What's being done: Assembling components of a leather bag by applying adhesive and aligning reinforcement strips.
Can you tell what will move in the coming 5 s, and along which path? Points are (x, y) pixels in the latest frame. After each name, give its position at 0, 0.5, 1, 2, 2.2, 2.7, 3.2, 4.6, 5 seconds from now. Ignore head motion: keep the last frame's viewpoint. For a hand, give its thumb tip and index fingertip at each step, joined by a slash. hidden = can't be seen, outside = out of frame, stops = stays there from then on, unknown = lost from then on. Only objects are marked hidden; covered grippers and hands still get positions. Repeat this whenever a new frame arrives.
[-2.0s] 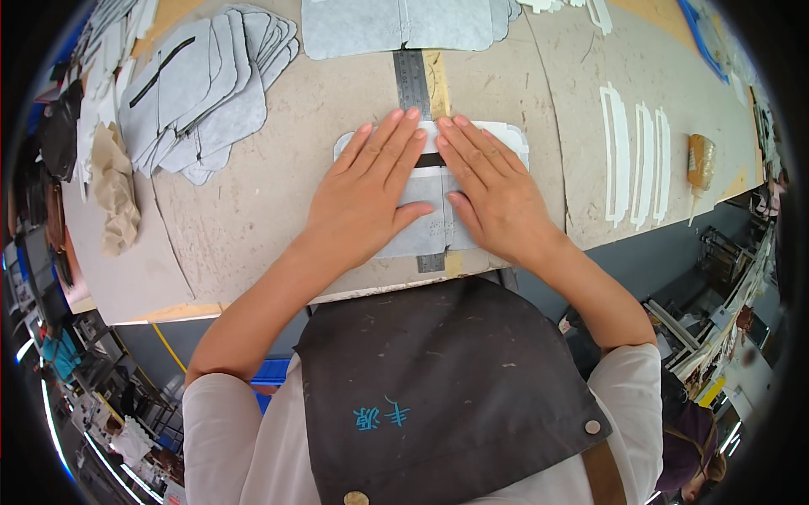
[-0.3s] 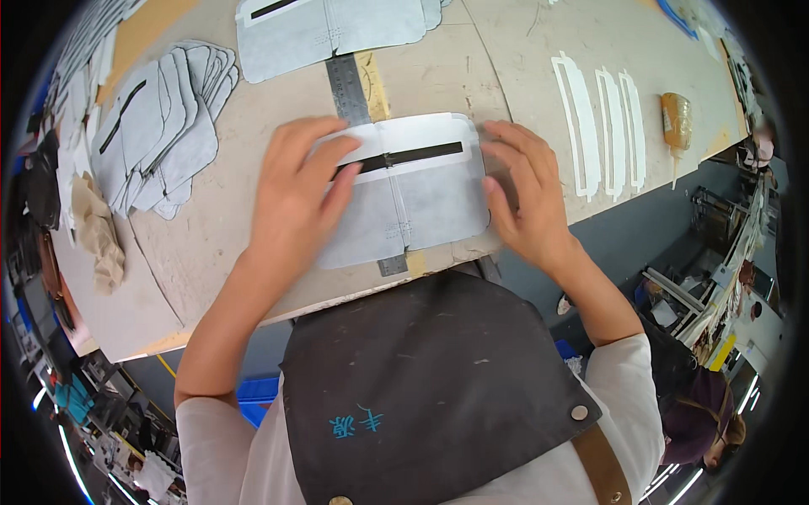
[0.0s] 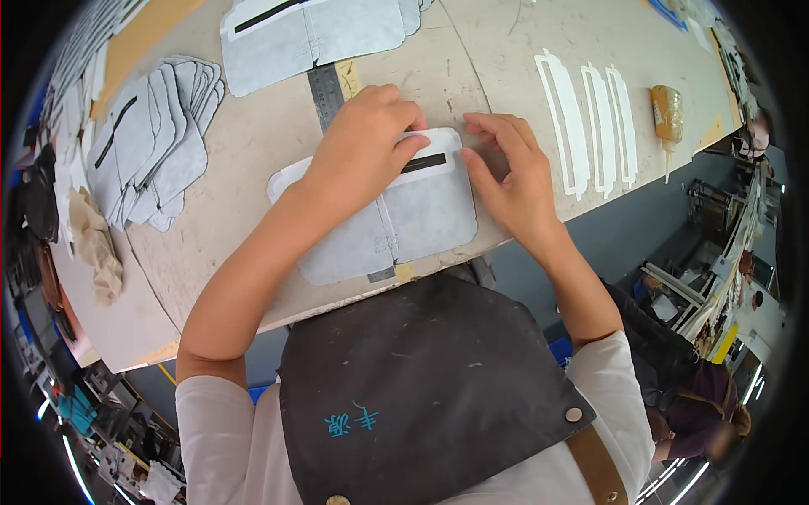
grey slotted panel with white reinforcement strip: (380, 208) (374, 214) (373, 214) (418, 176) (418, 175) (384, 189) (371, 177) stops
left hand: (411, 136)/(412, 117) (400, 136)/(398, 135) unknown
right hand: (468, 155)/(469, 122) (450, 164)/(442, 134) (451, 167)/(446, 135) (493, 117)/(475, 116) (493, 115)/(476, 116) (473, 125)/(463, 113) (404, 190)/(398, 129) (405, 197)/(387, 161) (409, 199)/(393, 163)

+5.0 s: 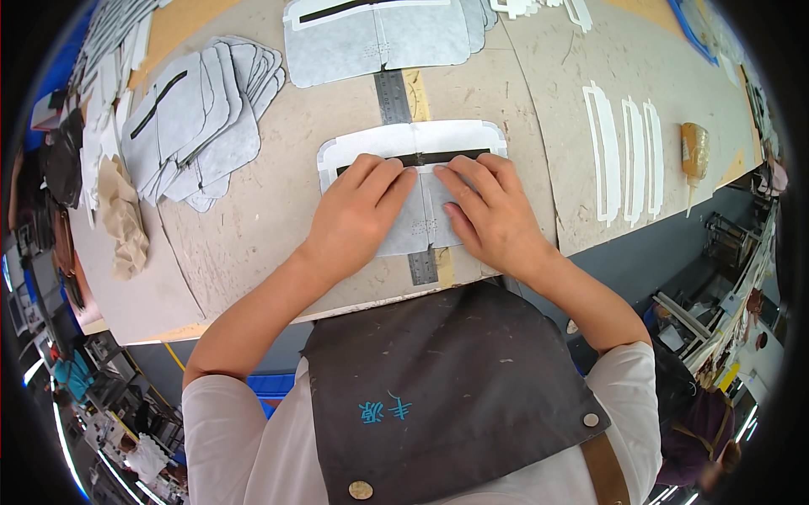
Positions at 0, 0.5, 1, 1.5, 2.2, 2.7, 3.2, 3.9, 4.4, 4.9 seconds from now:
left hand: (392, 205)/(407, 171) (369, 225)/(381, 195) (356, 231)/(369, 196) (363, 203)/(372, 179) (363, 206)/(374, 180) (358, 219)/(367, 186) (360, 197)/(352, 136) (348, 160)/(335, 113) (321, 134)/(335, 135) (305, 137)/(330, 138)
right hand: (453, 208)/(443, 173) (485, 220)/(465, 181) (488, 216)/(471, 177) (434, 216)/(412, 185) (428, 215)/(411, 183) (466, 219)/(456, 176) (486, 185)/(486, 135) (485, 147)/(501, 104) (514, 127)/(503, 126) (530, 133)/(505, 126)

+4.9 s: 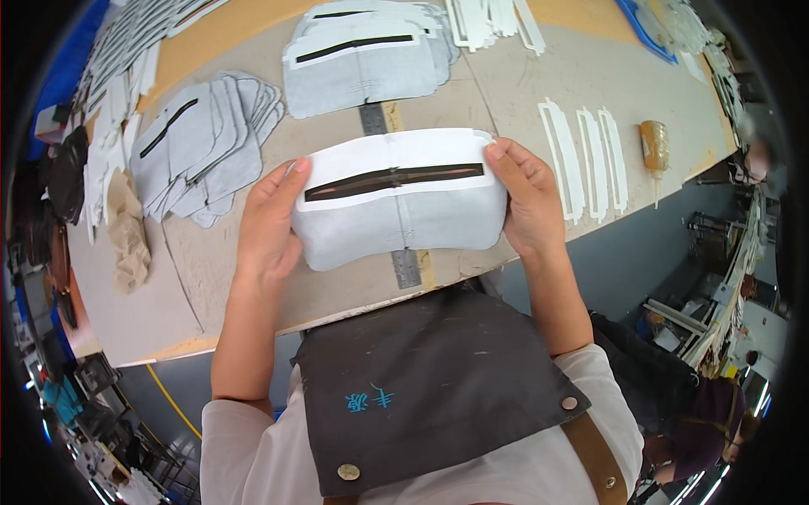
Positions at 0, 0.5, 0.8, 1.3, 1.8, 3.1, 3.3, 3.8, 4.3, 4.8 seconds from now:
grey slotted panel with white reinforcement strip: (398, 198) (399, 202) (398, 198) (393, 89) (378, 59) stops
plain grey slotted panel: (176, 139) (176, 139) (176, 139) (176, 139) (189, 143) (399, 197) (407, 202) (415, 206) stops
left hand: (304, 159)/(325, 162) (307, 161)/(327, 166) (297, 163)/(316, 168) (239, 145)/(235, 143) (232, 159)/(225, 156) (310, 173)/(309, 203) (312, 180)/(311, 209) (341, 185)/(327, 200) (323, 181)/(316, 191) (325, 188)/(313, 196)
right hand: (491, 145)/(471, 143) (501, 159)/(477, 151) (502, 161)/(481, 148) (455, 40)/(444, 38) (391, 84)/(381, 82) (467, 148)/(478, 172) (478, 150)/(487, 177) (441, 200)/(439, 156) (414, 230)/(409, 179) (418, 230)/(410, 181)

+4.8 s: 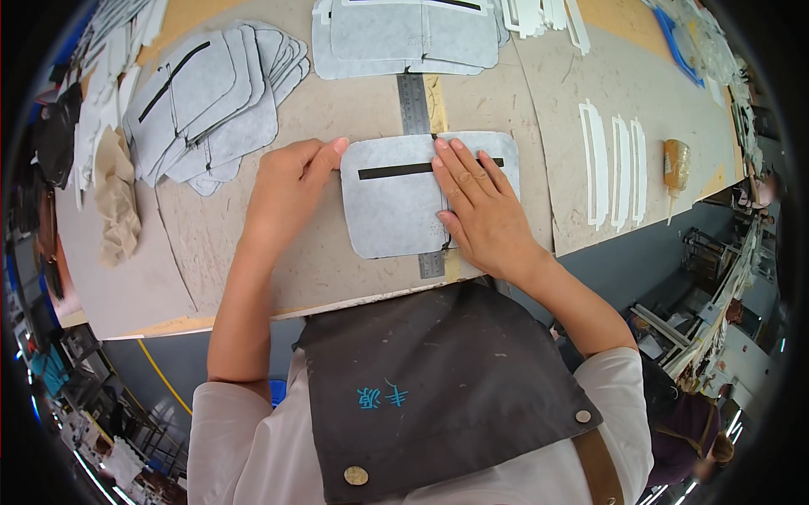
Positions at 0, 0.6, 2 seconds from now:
left hand: (344, 160)/(328, 167) (350, 170)/(333, 174) (381, 212)/(358, 146)

